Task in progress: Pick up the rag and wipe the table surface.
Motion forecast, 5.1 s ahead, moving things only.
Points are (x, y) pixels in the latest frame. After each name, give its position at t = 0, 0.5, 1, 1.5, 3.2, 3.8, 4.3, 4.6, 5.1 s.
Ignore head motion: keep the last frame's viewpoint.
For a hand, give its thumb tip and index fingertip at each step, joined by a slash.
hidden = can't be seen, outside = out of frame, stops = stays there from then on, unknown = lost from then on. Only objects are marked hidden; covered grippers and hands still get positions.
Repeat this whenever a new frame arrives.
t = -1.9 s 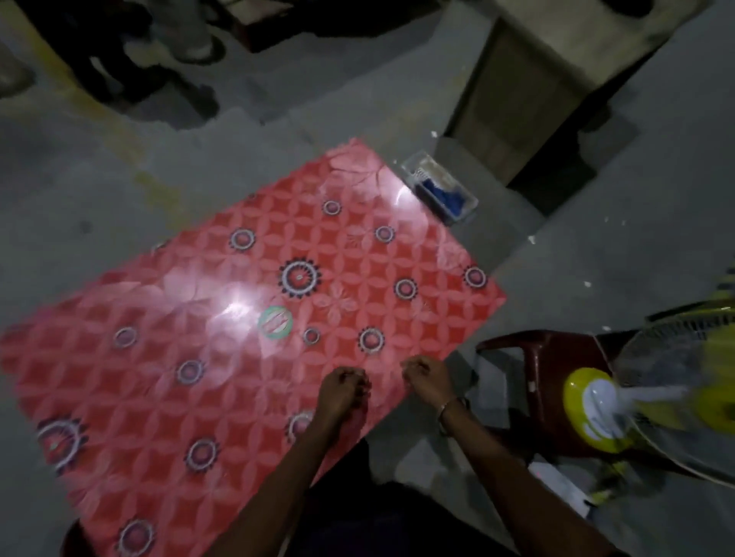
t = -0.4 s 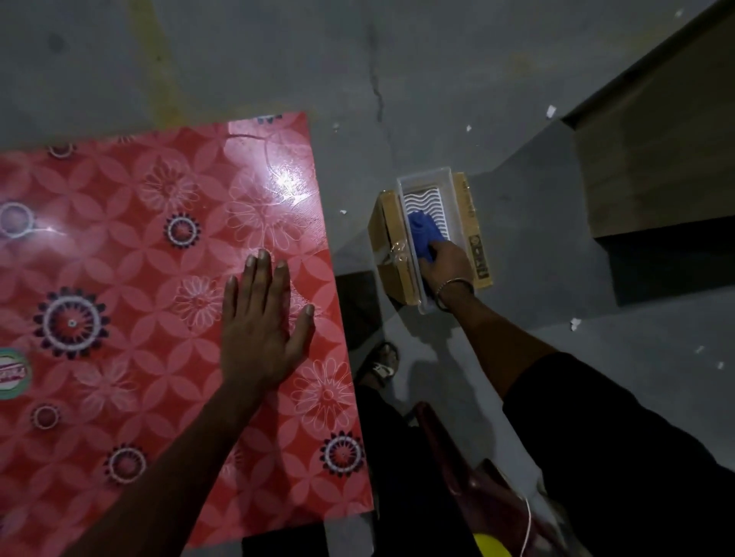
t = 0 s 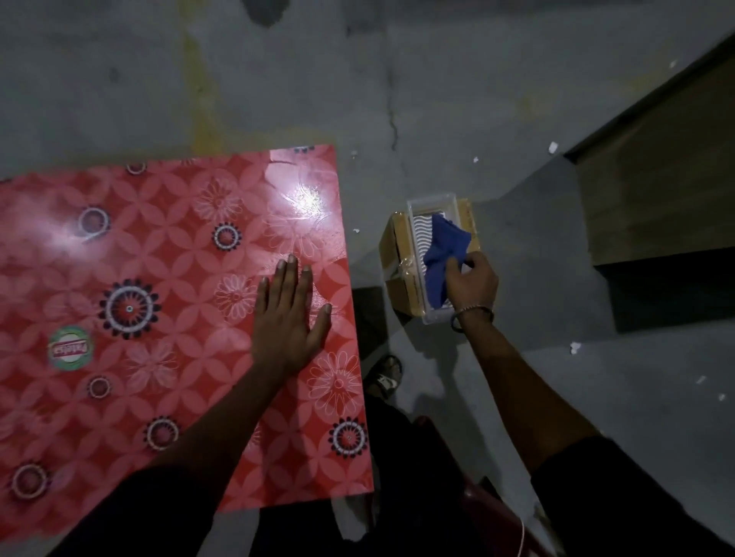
blue rag: (443, 255) (342, 392) (178, 282) (16, 198) (10, 261) (253, 230) (111, 243) (20, 299) (285, 276)
left hand: (324, 305)/(302, 264) (297, 358)/(292, 320) (73, 333)/(74, 307) (9, 322)/outside outside outside outside outside outside
right hand: (451, 263)/(455, 268) (393, 332)/(375, 330) (206, 264)/(230, 249) outside/(49, 169) (19, 276)/(11, 236) (253, 228)/(266, 195) (172, 276)/(151, 221) (35, 305)/(38, 269) (298, 286)/(315, 250)

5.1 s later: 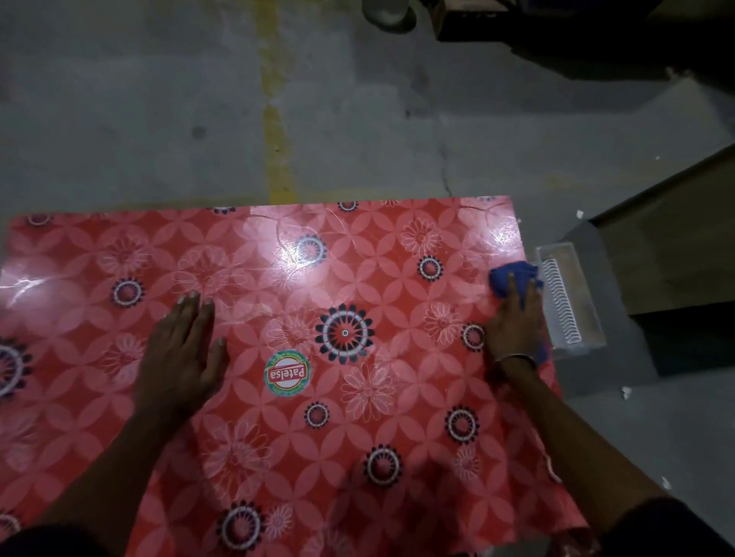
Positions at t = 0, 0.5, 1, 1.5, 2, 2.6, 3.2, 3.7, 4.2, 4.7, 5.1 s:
blue rag: (518, 301) (352, 322) (406, 349) (538, 361) (316, 439) (570, 405) (336, 513) (571, 456) (290, 544) (529, 497) (622, 497)
left hand: (220, 339)/(203, 301) (221, 337)/(205, 299) (216, 338)/(200, 302) (219, 341)/(204, 302) (216, 437)/(195, 399) (216, 441)/(196, 402) (215, 445)/(195, 408) (218, 449)/(198, 410) (210, 529)/(201, 482) (212, 536)/(201, 487) (212, 538)/(200, 490)
right hand: (503, 314)/(513, 283) (355, 356)/(356, 306) (383, 350)/(398, 319) (527, 381)/(543, 354) (291, 460)/(298, 419) (571, 423)/(585, 408) (312, 533)/(324, 488) (568, 480)/(585, 455) outside/(283, 531) (516, 512)/(534, 484) (620, 520)/(625, 506)

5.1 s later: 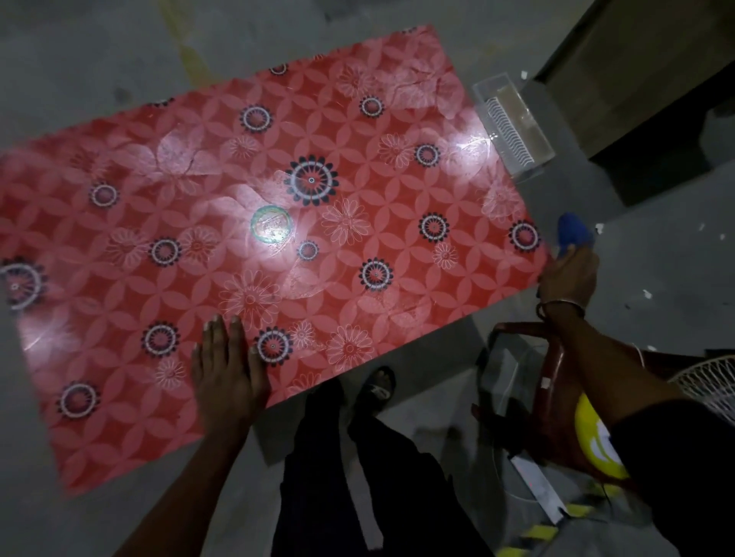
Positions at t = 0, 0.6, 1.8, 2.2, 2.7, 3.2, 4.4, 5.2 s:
blue rag: (573, 235) (383, 308) (313, 292) (268, 315) (31, 415) (301, 243) (166, 218) (129, 249)
left hand: (249, 348)/(227, 320) (106, 350)/(91, 321) (79, 273)/(70, 231) (76, 270)/(66, 231) (54, 258)/(60, 238) (48, 225)/(33, 181) (41, 193)/(41, 170) (35, 182)/(24, 146)
right hand: (572, 248)/(579, 247) (364, 320)/(389, 294) (305, 308)/(316, 283) (245, 328)/(271, 301) (10, 430)/(11, 403) (298, 254)/(317, 232) (162, 233)/(180, 216) (113, 272)/(114, 232)

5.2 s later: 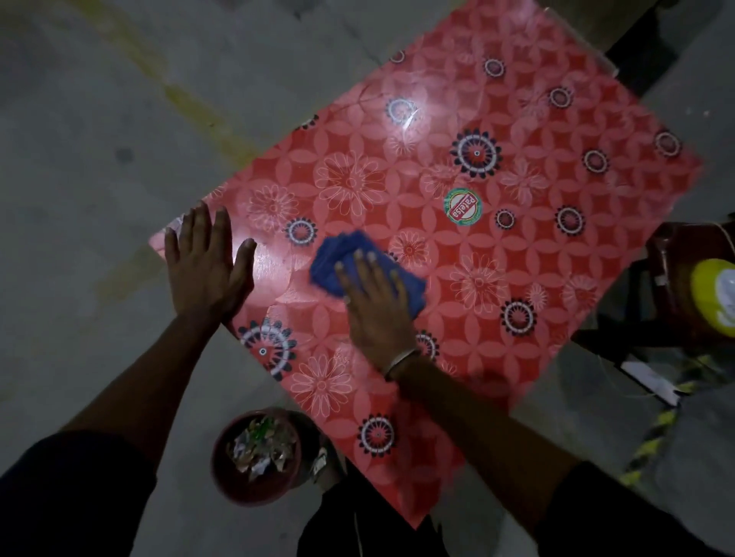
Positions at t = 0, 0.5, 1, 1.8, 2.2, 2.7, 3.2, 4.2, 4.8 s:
blue rag: (365, 273) (301, 346) (487, 141) (224, 369) (364, 130) (274, 195) (229, 213) (167, 238) (309, 296)
left hand: (249, 239)/(217, 207) (227, 282)/(209, 259) (355, 380)/(318, 352) (353, 386)/(324, 367) (356, 382)/(316, 356) (356, 381)/(317, 355) (357, 384)/(318, 356) (356, 380)/(319, 355) (358, 388)/(322, 360)
right hand: (354, 303)/(347, 262) (324, 348)/(311, 323) (460, 143)/(483, 114) (249, 376)/(197, 367) (386, 151)/(379, 122) (290, 213)/(263, 182) (244, 211)/(233, 205) (185, 259)/(140, 224) (315, 282)/(304, 282)

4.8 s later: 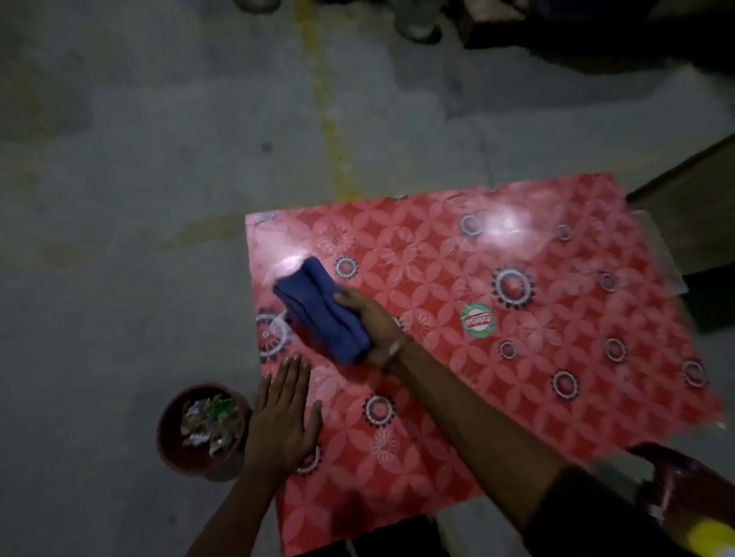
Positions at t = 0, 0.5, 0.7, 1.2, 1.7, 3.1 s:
blue rag: (323, 310) (483, 499) (526, 495) (675, 507) (733, 444) (663, 251)
left hand: (314, 404)/(302, 365) (431, 444)/(422, 470) (513, 471)/(527, 498) (677, 524)/(672, 489) (728, 459)/outside (673, 264)/(663, 260)
right hand: (332, 303)/(326, 299) (507, 497)/(475, 472) (543, 497)/(509, 475) (697, 515)/(663, 489) outside/(710, 427) (676, 269)/(665, 259)

